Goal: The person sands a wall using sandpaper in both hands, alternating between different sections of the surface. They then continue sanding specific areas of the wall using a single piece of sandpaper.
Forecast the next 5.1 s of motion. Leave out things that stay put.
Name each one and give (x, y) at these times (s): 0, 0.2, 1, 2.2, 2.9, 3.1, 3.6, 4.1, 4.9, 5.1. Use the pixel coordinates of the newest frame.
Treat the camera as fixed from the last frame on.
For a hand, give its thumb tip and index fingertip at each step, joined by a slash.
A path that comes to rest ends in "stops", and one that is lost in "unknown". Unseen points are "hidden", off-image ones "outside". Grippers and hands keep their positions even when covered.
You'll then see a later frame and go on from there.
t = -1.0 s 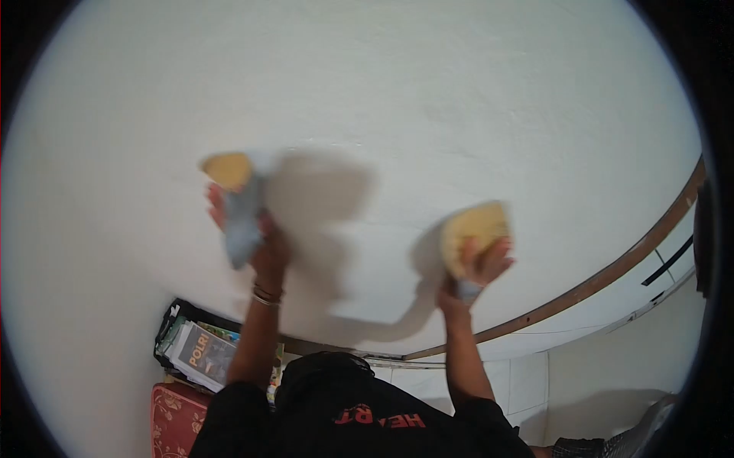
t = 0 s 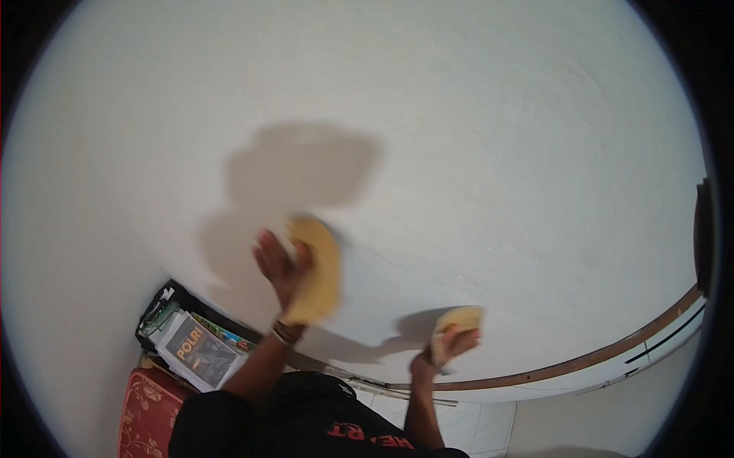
grey sandpaper sheet with yellow backing: (317, 270) (211, 194) (365, 267) (464, 338) (295, 303) (254, 297) (450, 353) (438, 345) (386, 192) (217, 72)
grey sandpaper sheet with yellow backing: (456, 330) (564, 348) (585, 355) (484, 362) (355, 271) (330, 259) (476, 354) (507, 367) (484, 309) (647, 290)
left hand: (305, 252)/(292, 232) (267, 215)/(243, 195) (427, 284)/(394, 270) (466, 371)/(457, 342) (341, 315)/(319, 300) (317, 314)/(294, 286) (443, 381)/(447, 360) (417, 373)/(411, 356) (393, 247)/(385, 203) (266, 101)/(242, 89)
right hand: (448, 337)/(477, 329) (523, 335)/(529, 325) (561, 347)/(563, 336) (479, 379)/(462, 364) (378, 388)/(376, 388) (384, 396)/(381, 395) (489, 379)/(467, 358) (509, 375)/(505, 362) (451, 317)/(471, 290) (620, 274)/(644, 270)

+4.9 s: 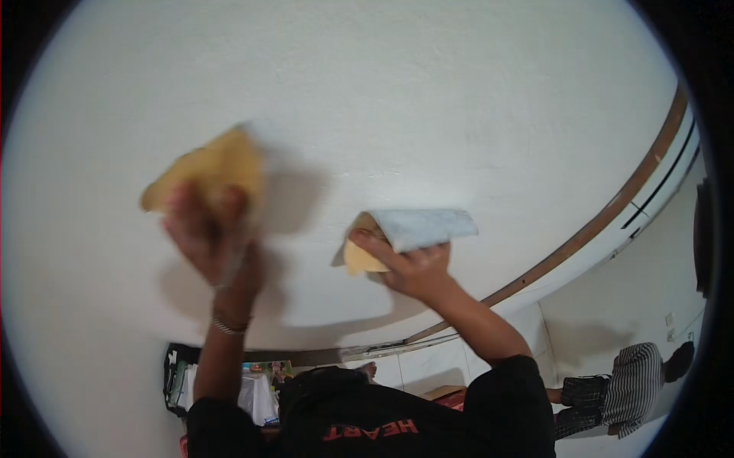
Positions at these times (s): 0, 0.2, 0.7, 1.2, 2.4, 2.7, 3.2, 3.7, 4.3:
grey sandpaper sheet with yellow backing: (212, 177) (67, 169) (79, 121) (145, 97) (413, 190) (145, 220) (93, 231) (201, 272) (198, 281)
grey sandpaper sheet with yellow backing: (407, 234) (602, 133) (608, 176) (599, 186) (517, 191) (571, 220) (578, 188) (553, 25) (233, 182)
left hand: (246, 222)/(218, 187) (102, 167)/(95, 164) (133, 116)/(118, 126) (224, 99)/(181, 115) (422, 203)/(415, 188) (208, 203)/(193, 208) (129, 223)/(141, 229) (222, 273)/(184, 256) (215, 274)/(182, 268)
right hand: (379, 257)/(376, 221) (557, 127)/(587, 113) (585, 168)/(600, 171) (583, 183)/(591, 181) (496, 211)/(514, 195) (551, 217)/(551, 210) (549, 185)/(542, 181) (474, 36)/(488, 20) (305, 186)/(256, 153)

